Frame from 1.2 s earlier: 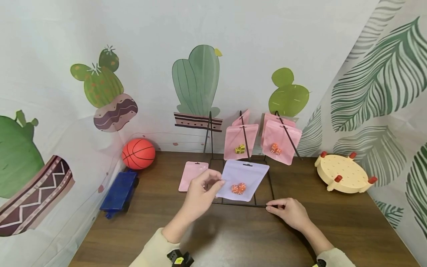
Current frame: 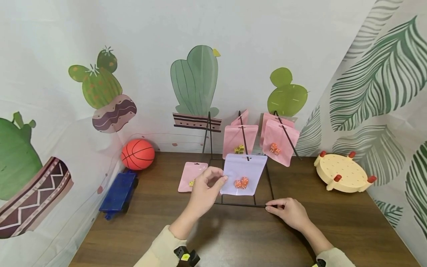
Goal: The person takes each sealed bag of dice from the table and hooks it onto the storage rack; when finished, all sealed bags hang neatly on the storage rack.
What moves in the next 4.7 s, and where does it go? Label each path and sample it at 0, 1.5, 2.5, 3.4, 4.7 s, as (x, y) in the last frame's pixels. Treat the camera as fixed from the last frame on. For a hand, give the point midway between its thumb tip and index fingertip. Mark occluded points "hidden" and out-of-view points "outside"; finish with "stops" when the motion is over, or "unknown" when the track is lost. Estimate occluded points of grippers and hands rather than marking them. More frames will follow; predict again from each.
purple bag of orange dice: (243, 174) (208, 179) (202, 173) (207, 143) (209, 136)
left hand: (227, 178) (195, 184) (189, 180) (196, 150) (188, 167)

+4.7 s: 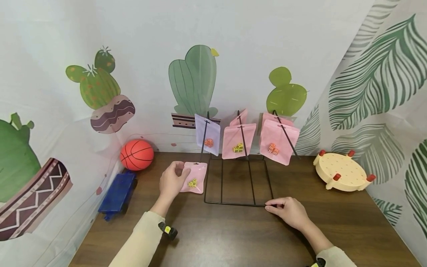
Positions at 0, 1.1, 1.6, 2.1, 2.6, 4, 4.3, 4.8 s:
pink bag of yellow dice: (193, 178) (192, 178) (190, 182) (189, 189) (191, 184) (197, 178) (198, 172) (203, 158)
left hand: (187, 167) (185, 179) (180, 185) (176, 190) (176, 189) (181, 184) (184, 179) (190, 167)

